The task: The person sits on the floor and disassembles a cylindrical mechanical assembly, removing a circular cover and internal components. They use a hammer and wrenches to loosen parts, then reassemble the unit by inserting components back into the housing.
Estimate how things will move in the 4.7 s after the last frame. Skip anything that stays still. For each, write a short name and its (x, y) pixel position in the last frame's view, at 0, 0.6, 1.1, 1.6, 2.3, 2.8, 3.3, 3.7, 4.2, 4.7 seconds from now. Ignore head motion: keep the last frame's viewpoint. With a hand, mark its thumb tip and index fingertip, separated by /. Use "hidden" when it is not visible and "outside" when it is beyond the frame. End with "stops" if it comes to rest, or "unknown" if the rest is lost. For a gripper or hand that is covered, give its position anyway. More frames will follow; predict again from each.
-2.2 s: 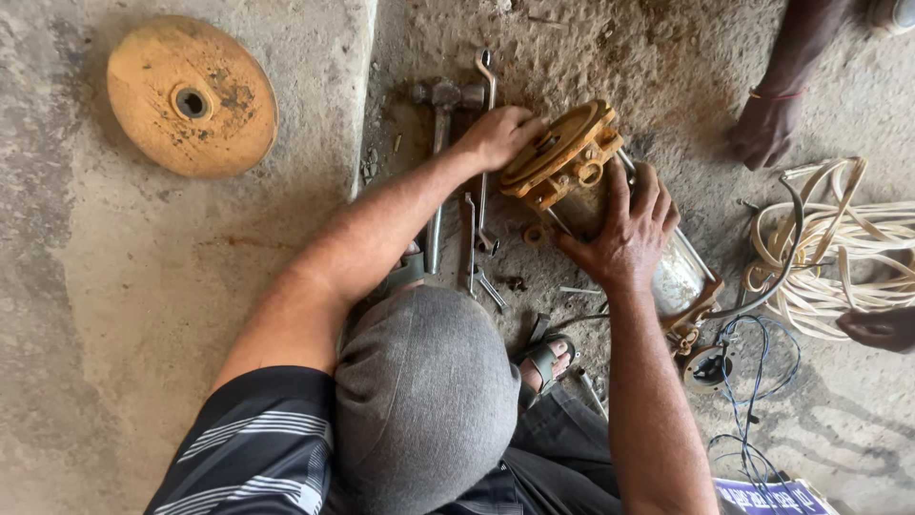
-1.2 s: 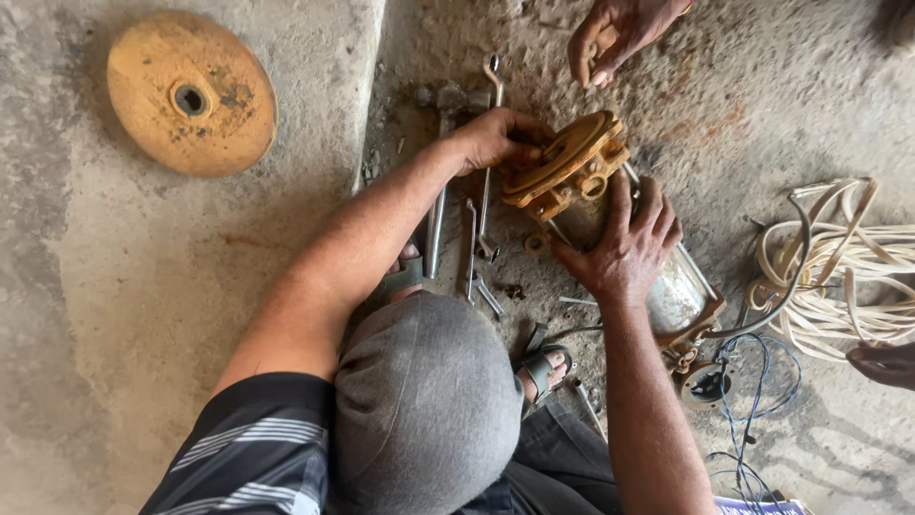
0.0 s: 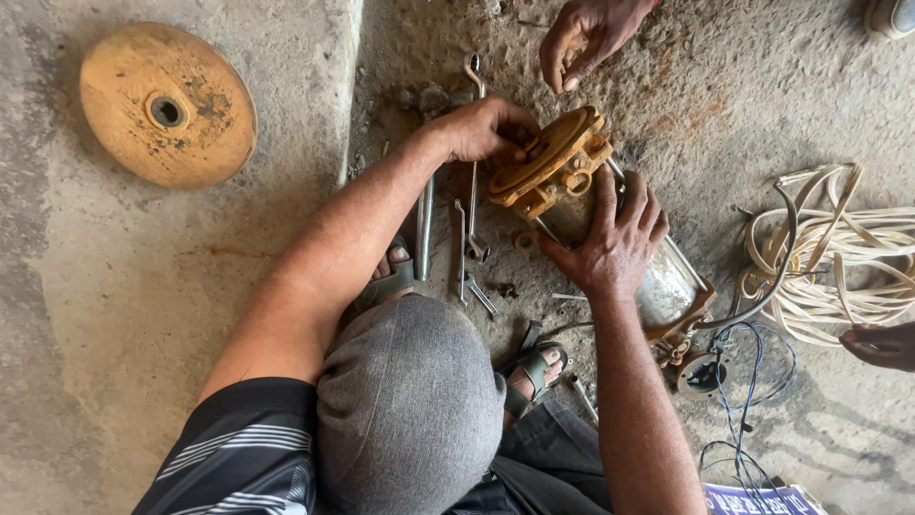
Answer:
rusty cylindrical pump motor assembly: (596, 217) (599, 211) (595, 215) (593, 212) (725, 345) (725, 338) (674, 314) (659, 295) (651, 287) (647, 287)
left hand: (532, 164)/(552, 141) (554, 161)/(569, 136) (523, 118)/(532, 126) (533, 157)/(537, 158) (667, 331)/(665, 264) (668, 318)/(664, 272) (614, 300)/(610, 242) (703, 212)/(726, 166) (759, 177)/(808, 125) (756, 145)/(768, 136)
right hand: (541, 241)/(605, 169) (551, 245)/(616, 168) (554, 254)/(614, 171) (568, 264)/(620, 194) (686, 397)/(777, 361) (813, 381)/(811, 346) (732, 339)/(760, 304) (712, 317)/(741, 283) (696, 306)/(727, 277) (696, 306)/(723, 276)

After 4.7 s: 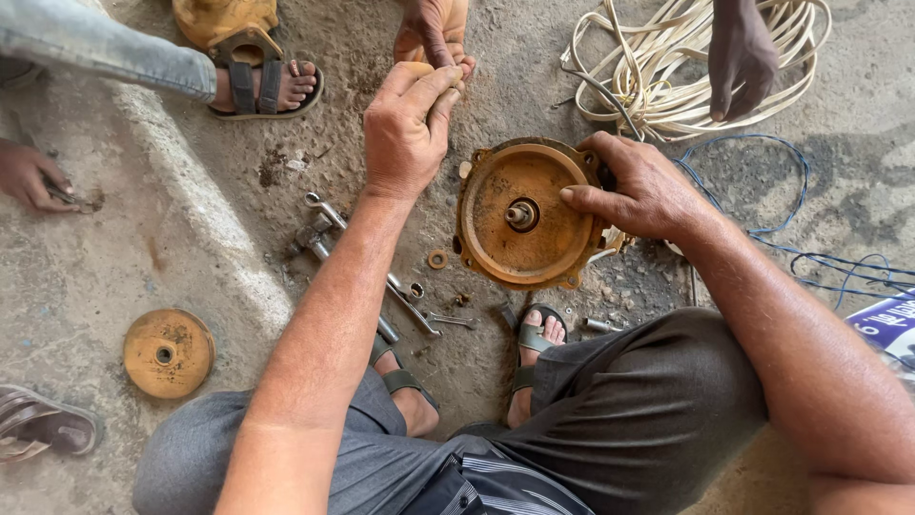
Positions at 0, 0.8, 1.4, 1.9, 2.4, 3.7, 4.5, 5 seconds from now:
rusty cylindrical pump motor assembly: (532, 215) (525, 212) (521, 212) (517, 209) (514, 206) (511, 208) stops
left hand: (457, 87)/(456, 77) (501, 211)/(506, 200) (485, 203)/(489, 198) (466, 219)/(482, 200) (475, 209)/(478, 194) (454, 192)/(460, 187) (464, 200)/(458, 185) (449, 190)/(447, 183)
right hand: (565, 196)/(583, 157) (545, 196)/(564, 149) (526, 188)/(547, 140) (519, 184)/(543, 140) (517, 180)/(541, 136) (499, 177)/(525, 136) (497, 175)/(525, 135) (492, 173)/(519, 133)

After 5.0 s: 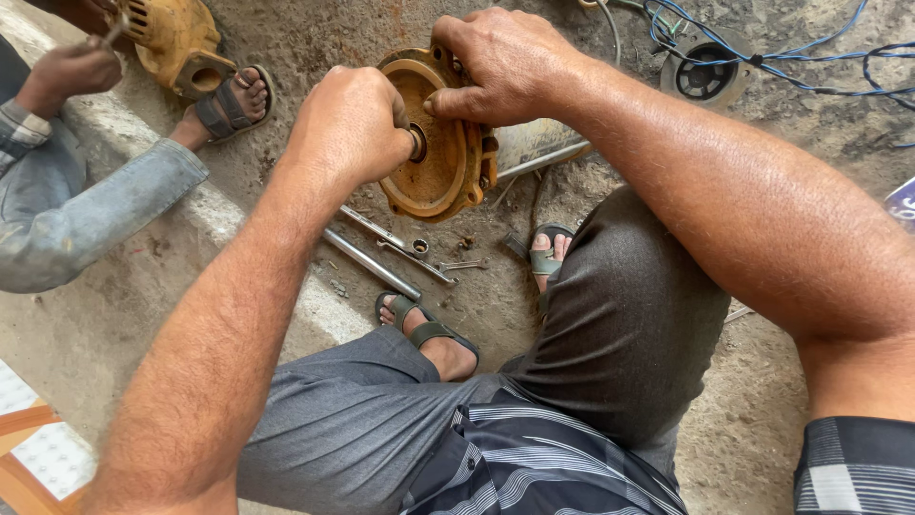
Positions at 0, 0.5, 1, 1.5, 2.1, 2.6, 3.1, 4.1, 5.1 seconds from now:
left hand: (399, 140)/(396, 133) (404, 151)/(407, 117) (389, 164)/(414, 129) (423, 156)/(409, 125) (386, 136)/(402, 105) (411, 146)/(409, 126) (435, 156)/(411, 131) (418, 159)/(403, 133) (435, 155)/(415, 131)
right hand: (437, 105)/(455, 51) (436, 104)/(455, 48) (442, 103)/(459, 40) (448, 99)/(463, 34) (457, 104)/(473, 42) (470, 103)/(483, 40) (459, 107)/(472, 43) (442, 111)/(458, 44) (461, 104)/(474, 46)

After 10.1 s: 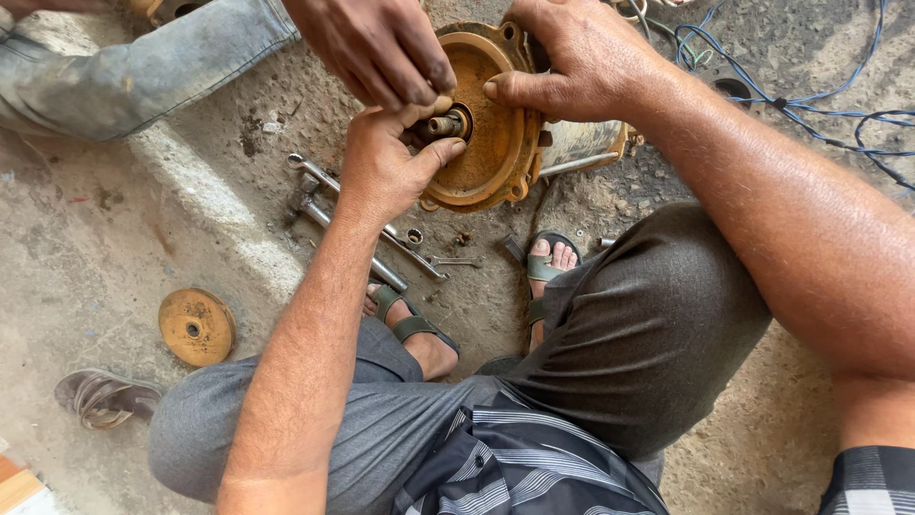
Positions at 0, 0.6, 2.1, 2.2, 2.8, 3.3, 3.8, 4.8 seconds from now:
left hand: (464, 147)/(447, 112) (456, 147)/(440, 128) (454, 139)/(434, 123) (455, 138)/(435, 123) (455, 139)/(433, 123) (448, 143)/(430, 132) (457, 148)/(440, 125) (335, 198)/(324, 142)
right hand: (494, 91)/(512, 37) (495, 90)/(513, 35) (498, 90)/(512, 32) (498, 89)/(510, 33) (494, 88)/(510, 36) (492, 89)/(512, 36) (494, 90)/(514, 35) (523, 76)/(543, 24)

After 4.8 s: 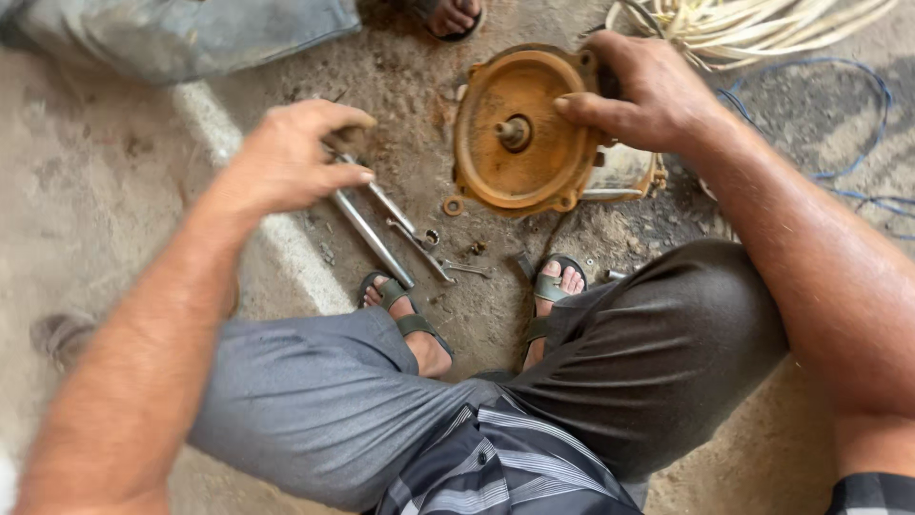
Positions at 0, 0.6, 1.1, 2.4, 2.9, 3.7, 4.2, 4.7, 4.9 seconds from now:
rusty cylindrical pump motor assembly: (540, 134) (566, 124) (549, 137) (626, 97) (625, 98) (625, 101) (596, 109) (580, 114) (583, 117)
rusty orange impeller disc: (192, 282) (192, 282) (192, 282) (221, 277) (218, 276) (164, 233) (92, 226) (285, 115) (288, 143)
left hand: (365, 183)/(365, 129) (349, 195)/(334, 149) (496, 135)/(512, 134) (255, 292)/(180, 295) (219, 273)/(204, 271) (130, 278)/(137, 250) (124, 280)/(126, 196) (280, 141)/(282, 84) (306, 141)/(316, 90)
right hand: (567, 103)/(591, 61) (619, 93)/(632, 64) (566, 114)/(586, 63) (612, 52)/(612, 43) unknown

